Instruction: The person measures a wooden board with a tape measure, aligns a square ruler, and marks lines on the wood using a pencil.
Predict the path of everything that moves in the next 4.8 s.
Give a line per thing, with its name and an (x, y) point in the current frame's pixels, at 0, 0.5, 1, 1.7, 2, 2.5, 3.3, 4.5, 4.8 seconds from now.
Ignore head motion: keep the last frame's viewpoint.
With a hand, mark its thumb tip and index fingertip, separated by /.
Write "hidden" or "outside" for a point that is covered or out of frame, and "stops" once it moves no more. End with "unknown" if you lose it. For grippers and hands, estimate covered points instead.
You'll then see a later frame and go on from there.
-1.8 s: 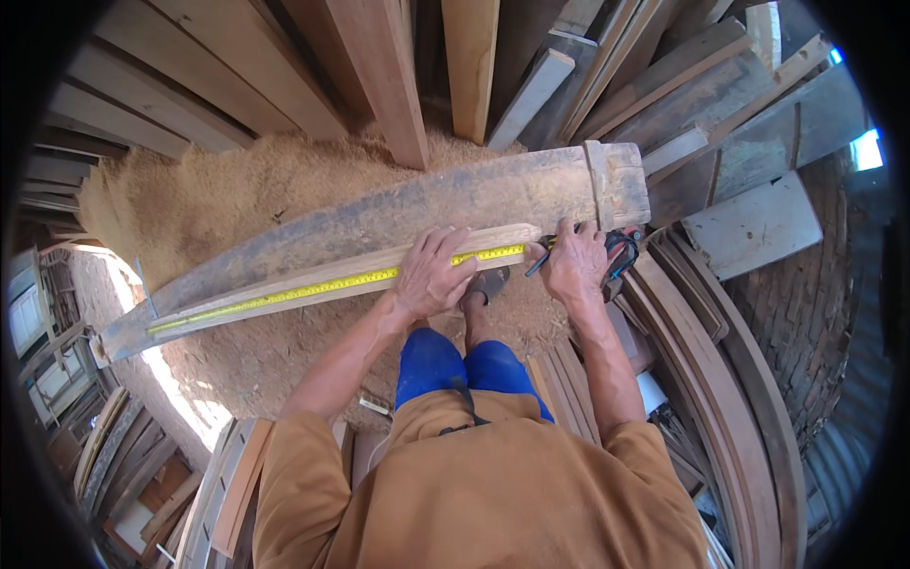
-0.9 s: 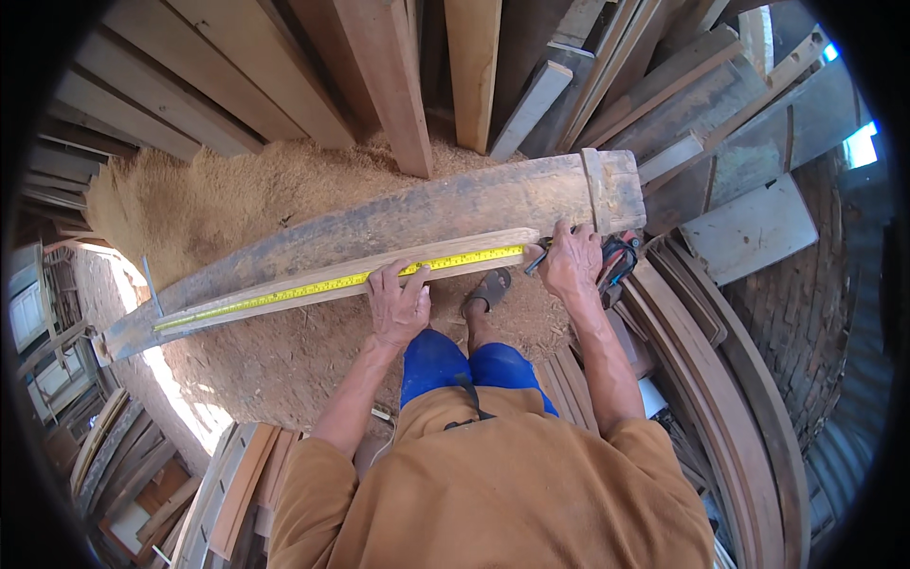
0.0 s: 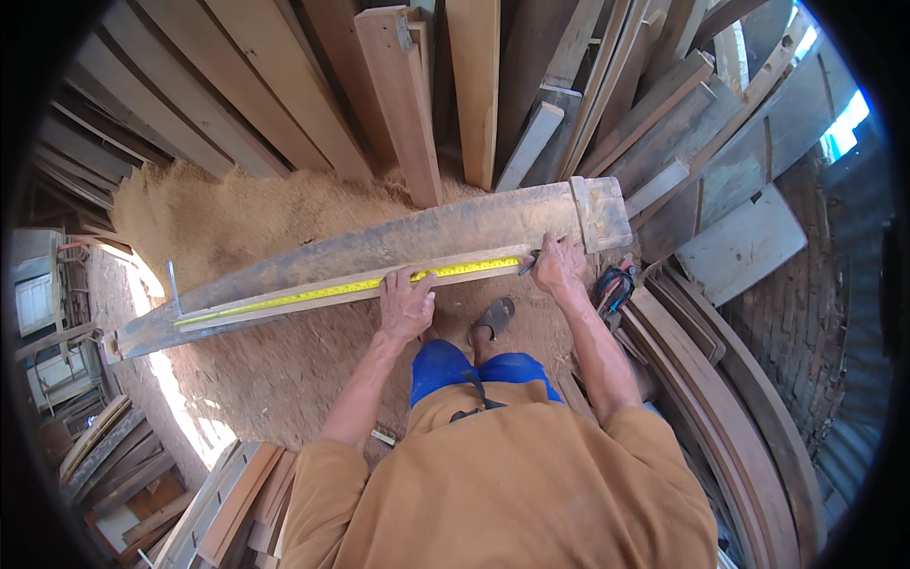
yellow and black tape measure: (537, 257) (526, 324) (510, 316) (554, 221) (516, 201) (547, 227) stops
metal try square: (175, 292) (175, 292) (175, 292) (175, 292) (175, 292) (175, 292) (176, 326) (463, 255) (462, 243)
black pencil: hidden hidden hidden hidden hidden (397, 269) hidden (491, 304) (491, 303)
left hand: (429, 297)/(431, 276) (435, 349)/(425, 346) (466, 343)/(457, 340) (391, 387)/(392, 387) (296, 365)/(305, 371) (207, 332)/(222, 339) (182, 344)/(186, 343) (439, 295)/(445, 252) (453, 298)/(461, 249)
right hand: (526, 260)/(552, 246) (520, 318)/(541, 313) (505, 311)/(525, 300) (545, 216)/(559, 207) (505, 201)/(512, 194) (390, 292)/(402, 261) (361, 291)/(373, 274) (473, 312)/(472, 310) (472, 306)/(472, 306)

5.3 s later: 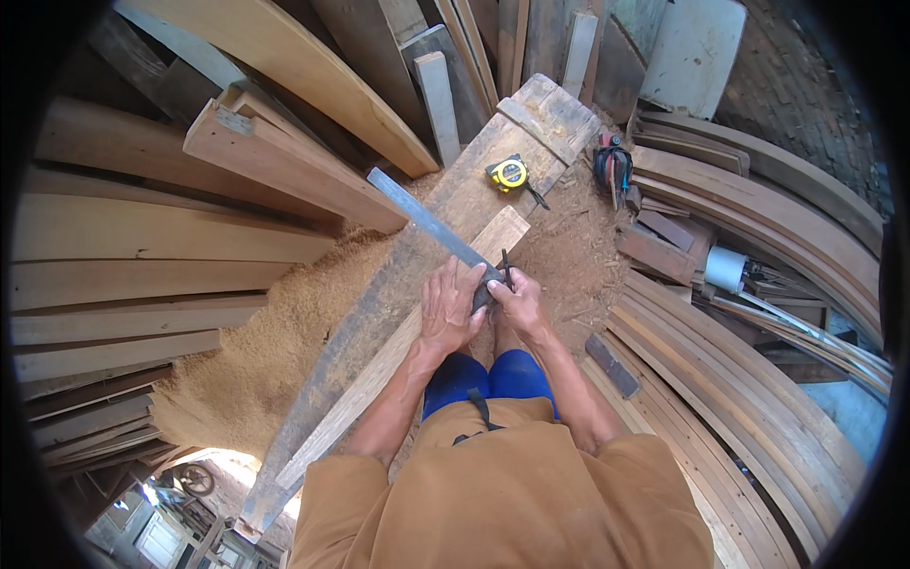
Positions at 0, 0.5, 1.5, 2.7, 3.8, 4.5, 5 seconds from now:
metal try square: (441, 232) (439, 227) (485, 160) (481, 221) (498, 220) (438, 224) (435, 221)
black pencil: (506, 267) (508, 264) hidden (550, 268) (560, 265) (504, 264) (508, 264)
left hand: (482, 313)/(479, 264) (482, 305)/(486, 267) (414, 312)/(411, 306) outside (469, 426)/(466, 408) (479, 308)/(462, 251) (477, 298)/(481, 261)
right hand: (489, 284)/(490, 280) (489, 282)/(489, 276) (533, 221)/(540, 220) (526, 281)/(529, 286) (535, 275)/(537, 280) (484, 278)/(478, 272) (483, 274)/(481, 270)

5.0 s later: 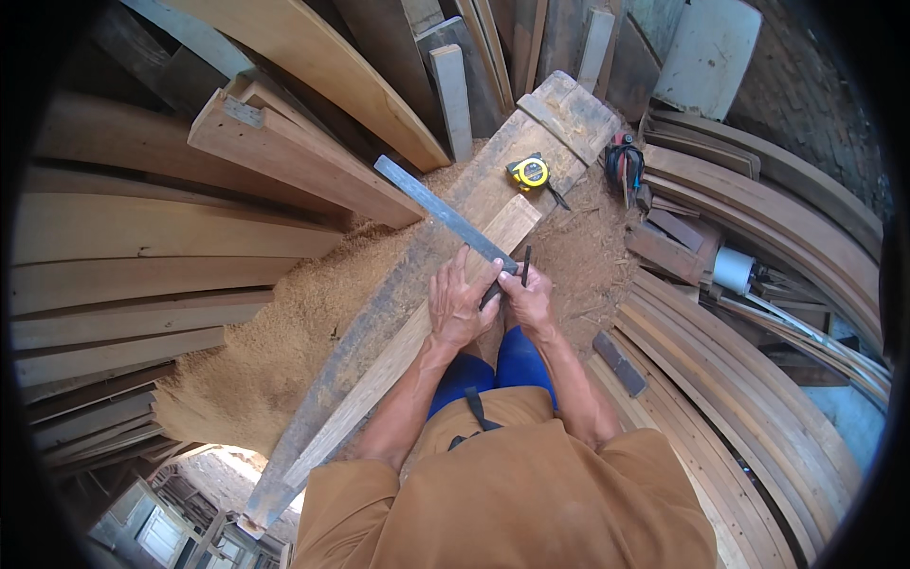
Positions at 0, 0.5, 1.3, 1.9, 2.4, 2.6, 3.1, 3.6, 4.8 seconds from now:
black pencil: (526, 265) (525, 264) (526, 263) (526, 262) (567, 261) (571, 257) (560, 259) (523, 248) (541, 260)
right hand: (501, 274)/(499, 270) (502, 274)/(498, 268) (501, 273)/(500, 269) (503, 272)/(500, 267) (558, 250)/(550, 250) (566, 249)/(556, 246) (554, 254)/(545, 251) (521, 253)/(516, 239) (531, 259)/(526, 250)

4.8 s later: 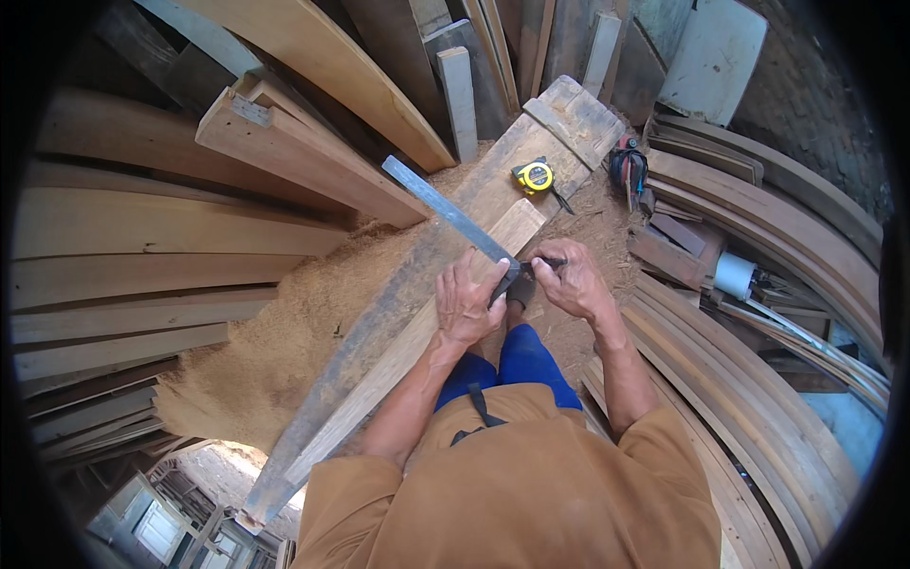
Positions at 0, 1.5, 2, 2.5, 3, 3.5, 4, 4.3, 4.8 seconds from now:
yellow and black tape measure: (535, 178) (535, 178) (535, 178) (532, 177) (560, 187) (506, 268) (447, 352) (409, 361) (540, 215)
metal try square: (456, 218) (511, 179) (480, 186) stops
black pencil: (545, 263) (567, 232) (563, 221) hidden hidden hidden hidden hidden hidden
long pale wooden board: (408, 343) (382, 346) (386, 352) (391, 351) (385, 346) (368, 341) (368, 341) (368, 341) (380, 341)
left hand: (499, 298)/(506, 264) (429, 324)/(409, 294) (434, 321)/(411, 293) (435, 322)/(407, 287) (434, 318)/(399, 278) (444, 343)/(423, 311) (415, 384)/(399, 369) (413, 383)/(388, 363) (402, 383)/(364, 365)
right hand: (535, 262)/(530, 252) (556, 222)/(553, 232) (552, 221)/(550, 217) (533, 195)/(544, 153) (558, 202)/(564, 176) (534, 330)/(538, 309) (456, 360)/(454, 325) (423, 370)/(418, 333) (521, 224)/(556, 194)

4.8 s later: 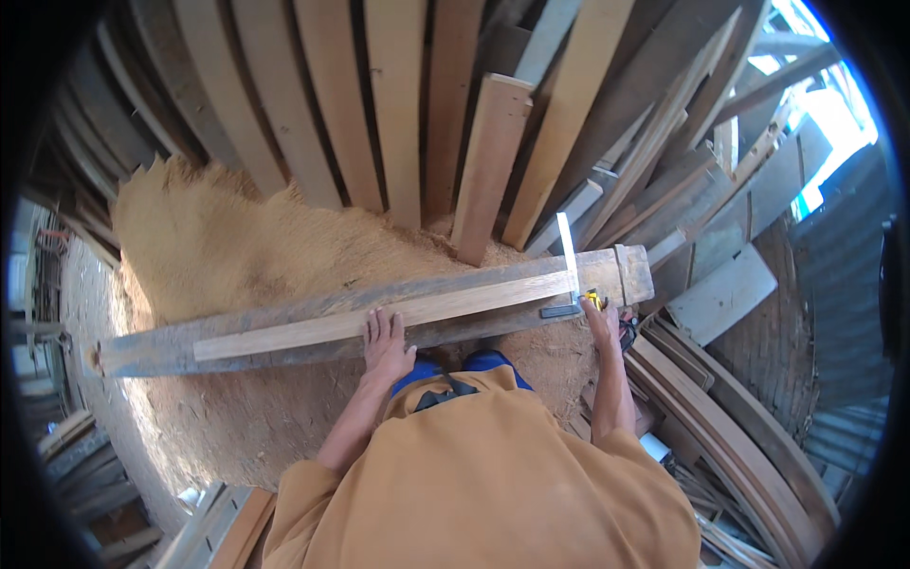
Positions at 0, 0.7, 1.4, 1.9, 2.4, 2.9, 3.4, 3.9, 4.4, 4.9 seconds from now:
metal try square: (570, 265) (570, 265) (573, 274) (510, 269) (360, 256) (278, 296) (229, 335) (224, 321) stops
black pencil: hidden hidden (582, 340) hidden hidden hidden (271, 315) (246, 309) stops
long pale wooden board: (384, 317) (384, 332) (386, 324) (332, 322) stops
left hand: (412, 351)/(394, 314) (405, 353)/(380, 321) (409, 348)/(386, 316) (403, 346)/(391, 314) (329, 350)/(307, 329) (288, 345)/(292, 331) (262, 370)/(266, 366) (258, 353)/(262, 347) stops
right hand: (580, 299)/(601, 300) (579, 304)/(597, 311) (580, 308)/(583, 310) (516, 246)/(518, 254) (381, 247)/(387, 254) (299, 332)/(303, 322) (268, 329)/(276, 321) (244, 326)/(251, 326) stops

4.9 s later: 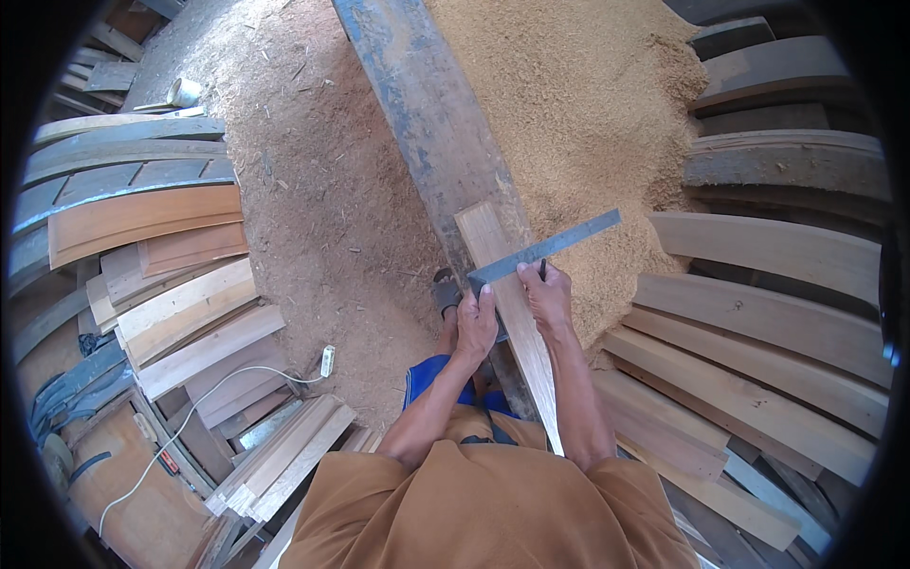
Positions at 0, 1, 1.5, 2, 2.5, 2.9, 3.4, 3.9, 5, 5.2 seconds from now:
black pencil: (543, 269) (542, 268) (558, 267) (515, 256) (514, 254) (526, 243) (548, 234) (531, 269) (520, 267) (520, 265)
right hand: (520, 264)/(523, 275) (518, 263)/(522, 275) (537, 264)/(536, 272) (519, 259)/(516, 255) (517, 255)/(516, 251) (530, 245)/(531, 241) (547, 235)/(549, 232) (526, 276)/(521, 264) stops

